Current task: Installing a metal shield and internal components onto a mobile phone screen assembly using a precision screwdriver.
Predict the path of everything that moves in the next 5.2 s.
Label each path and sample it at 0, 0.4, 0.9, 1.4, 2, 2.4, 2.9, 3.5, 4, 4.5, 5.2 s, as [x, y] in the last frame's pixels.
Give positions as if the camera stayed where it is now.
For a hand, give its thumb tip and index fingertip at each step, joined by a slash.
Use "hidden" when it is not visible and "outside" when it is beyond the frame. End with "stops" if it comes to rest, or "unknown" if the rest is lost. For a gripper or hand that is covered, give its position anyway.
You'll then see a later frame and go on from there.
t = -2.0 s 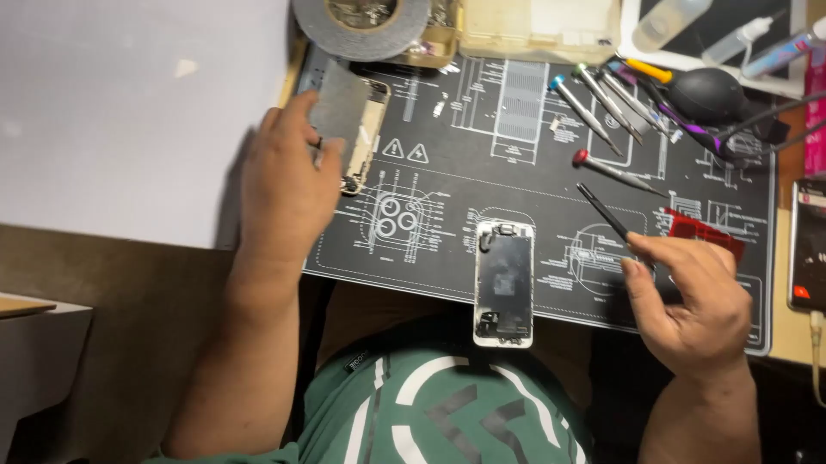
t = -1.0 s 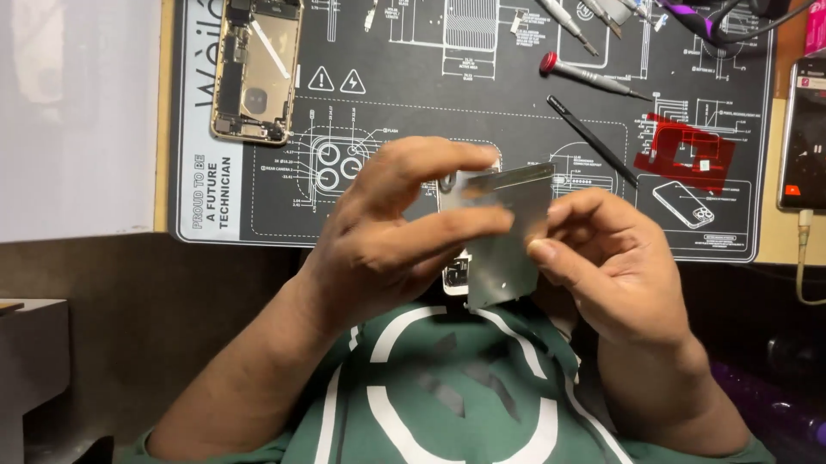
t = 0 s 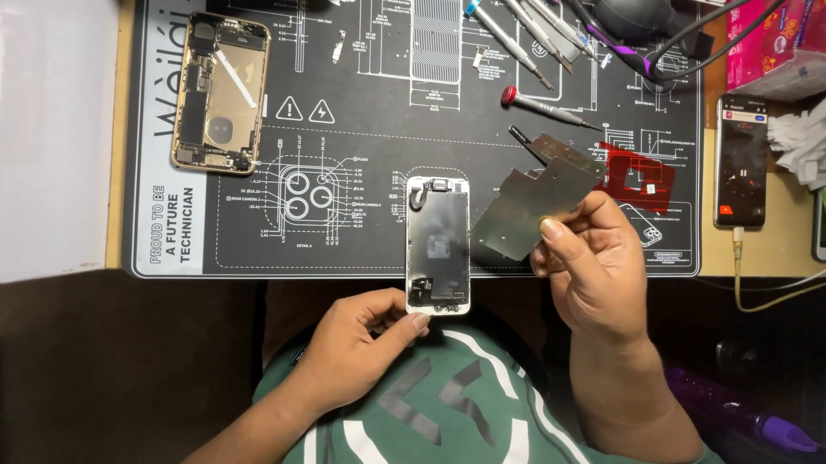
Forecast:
metal shield plate: [537, 196] [554, 213] [516, 222] [469, 209] [434, 219] [438, 217] [441, 217] [446, 216] stops
white phone screen assembly: [438, 245] [415, 233] [396, 235] [399, 231] stops
left hand: [424, 316]/[430, 327] [381, 294]/[389, 311] [335, 279]/[331, 288] [371, 279]/[373, 241] [350, 290]/[358, 285] [353, 292]/[358, 293] [337, 291]/[342, 298] [356, 282]/[351, 252] [361, 264]/[365, 240] [343, 261]/[372, 240] [359, 271]/[371, 228]
right hand: [551, 222]/[565, 225] [575, 239]/[593, 234] [539, 248]/[552, 247] [485, 236]/[525, 186] [452, 246]/[476, 175] [456, 241]/[484, 176] [459, 242]/[487, 174] [459, 241]/[489, 177] stops

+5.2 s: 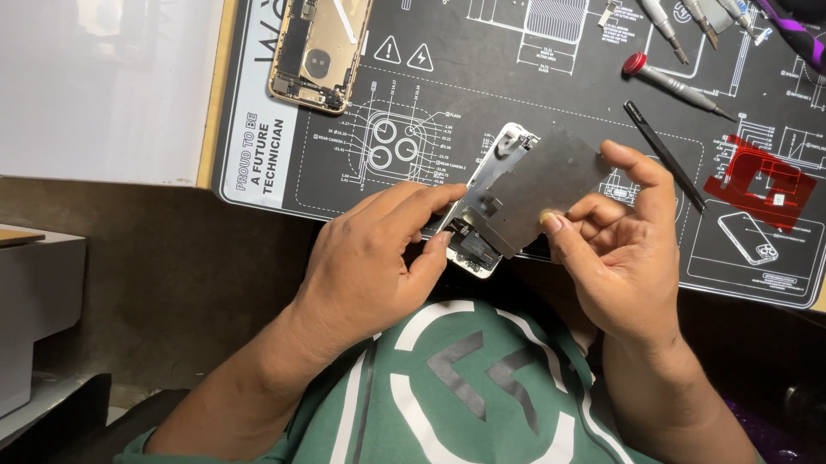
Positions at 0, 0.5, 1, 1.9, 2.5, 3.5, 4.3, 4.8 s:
metal shield plate: [542, 191] [539, 188] [509, 202] [499, 201] [498, 200] [496, 201] [493, 205] [510, 200]
left hand: [438, 237]/[459, 193] [432, 246]/[447, 245] [429, 254]/[435, 259] [424, 252]/[436, 219] [423, 242]/[442, 222] [411, 243]/[448, 231] [426, 236]/[448, 235] [421, 240]/[459, 230]
right hand: [554, 220]/[604, 153] [554, 220]/[612, 152] [523, 230]/[569, 157] [503, 222]/[545, 155] [505, 224]/[545, 156] [502, 225]/[541, 155] [503, 230]/[532, 158] [529, 216]/[560, 156]

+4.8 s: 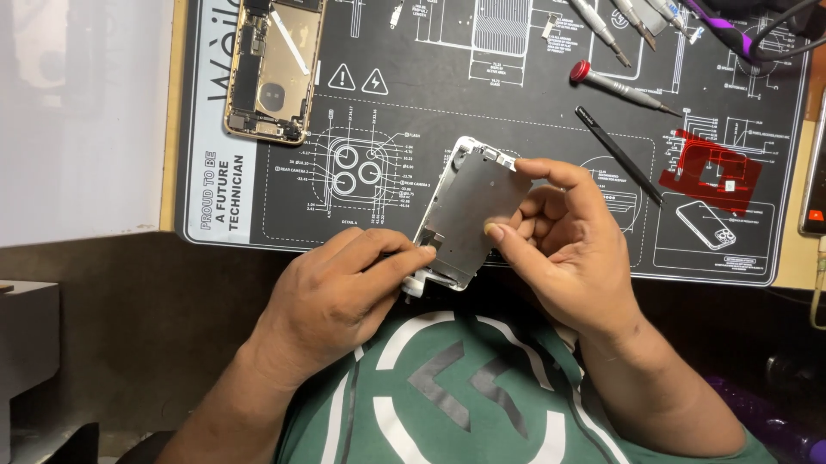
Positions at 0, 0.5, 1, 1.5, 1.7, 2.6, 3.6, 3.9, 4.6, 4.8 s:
metal shield plate: [475, 215] [490, 251] [481, 236] [470, 215] [469, 215] [464, 219] [466, 217] stops
left hand: [393, 263]/[428, 250] [393, 231]/[402, 225] [420, 289]/[431, 282] [409, 285]/[419, 286] [406, 284]/[417, 285] [406, 273]/[413, 283] [407, 262]/[432, 252] [439, 270]/[450, 261] [434, 257]/[452, 263] [435, 257]/[453, 263]
right hand: [495, 229]/[518, 168] [522, 243]/[531, 201] [510, 225]/[514, 183] [495, 214]/[518, 169] [490, 216]/[515, 170] [481, 218]/[508, 177] [482, 214]/[512, 178] [483, 215]/[513, 179] [480, 222]/[518, 179] [480, 222]/[516, 179]

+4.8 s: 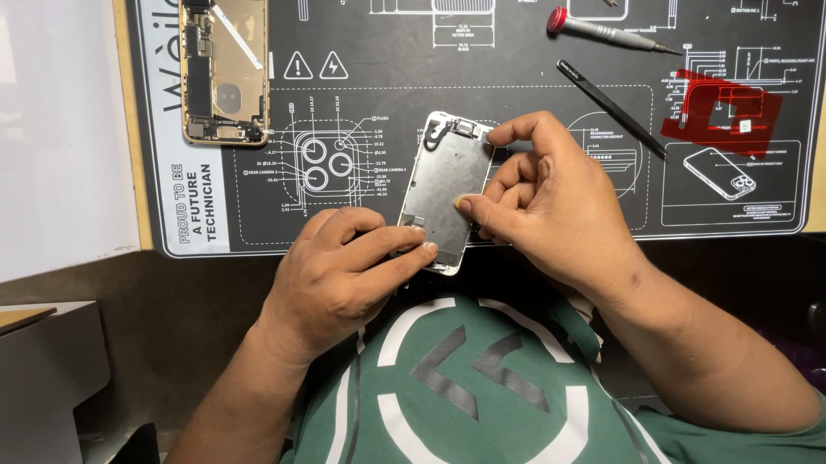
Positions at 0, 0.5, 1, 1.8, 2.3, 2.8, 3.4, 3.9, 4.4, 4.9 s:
metal shield plate: [447, 196] [447, 196] [448, 199] [453, 196] [452, 197] [451, 200] [427, 204] [377, 182] stops
white phone screen assembly: [447, 193] [447, 194] [448, 196] [453, 194] [452, 195] [451, 199] [427, 203] [380, 182] stops
red-capped precision screwdriver: [610, 35] [610, 35] [610, 35] [610, 35] [610, 35] [603, 33] outside outside outside outside
left hand: [411, 245]/[431, 249] [422, 248]/[430, 252] [420, 247]/[432, 252] [445, 247]/[453, 254] [451, 244]/[453, 255] [449, 246]/[456, 258] [420, 262]/[423, 264] [365, 233]/[353, 239] stops
right hand: [456, 202]/[491, 151] [464, 207]/[491, 152] [479, 249]/[463, 246] [483, 246]/[467, 249] [511, 242]/[504, 219] [623, 53]/[627, 25] outside outside outside outside

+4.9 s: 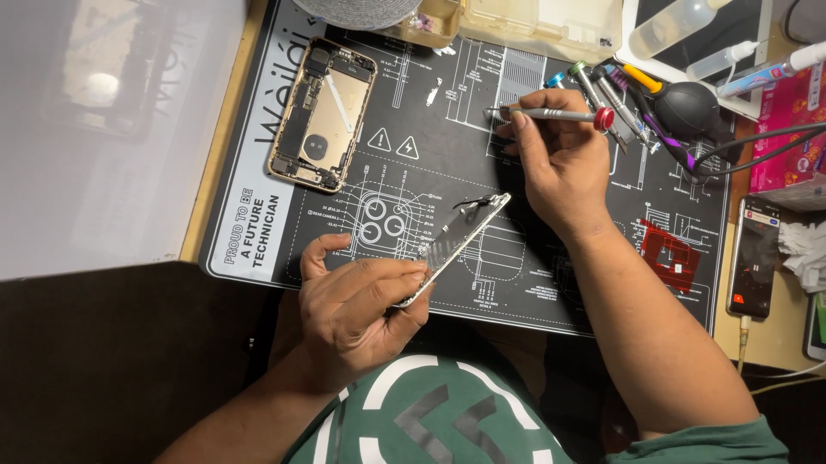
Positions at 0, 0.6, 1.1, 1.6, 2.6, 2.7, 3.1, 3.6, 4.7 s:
red-capped precision screwdriver: [555, 115] [550, 321] [524, 321] [508, 348] stops
right hand: [517, 116]/[524, 107] [495, 314]/[498, 303] [471, 311]/[477, 300] [462, 316]/[460, 314] [471, 335]/[465, 324] [473, 332]/[466, 322] [471, 333]/[463, 322] [471, 335]/[466, 328] [472, 340]/[465, 333]

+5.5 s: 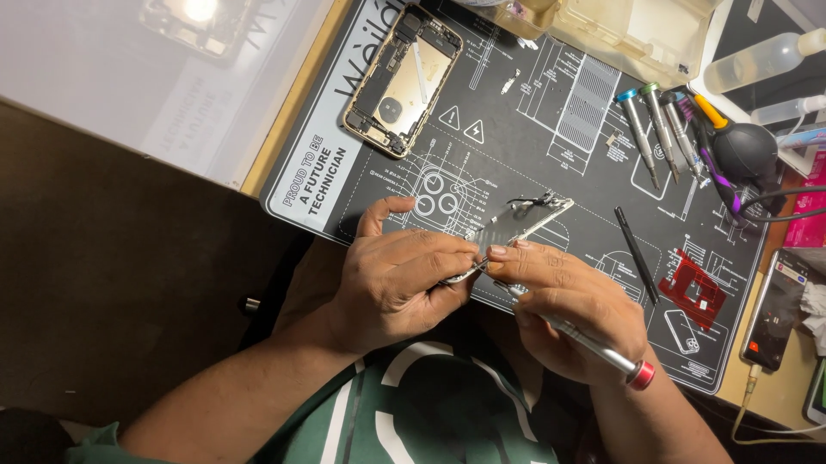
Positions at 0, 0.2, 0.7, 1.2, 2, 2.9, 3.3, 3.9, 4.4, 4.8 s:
red-capped precision screwdriver: [578, 335] [583, 331] [582, 322] [585, 323] [577, 310] [554, 292] [553, 290] [553, 287] [694, 253] [728, 179]
right hand: [521, 306]/[523, 303] [523, 304]/[530, 302] [522, 301]/[534, 286] [523, 300]/[533, 287] [514, 287]/[524, 271] [497, 289]/[525, 255] [531, 296]/[623, 292] [549, 293]/[628, 285] [698, 259]/outside [694, 189]/[748, 158]

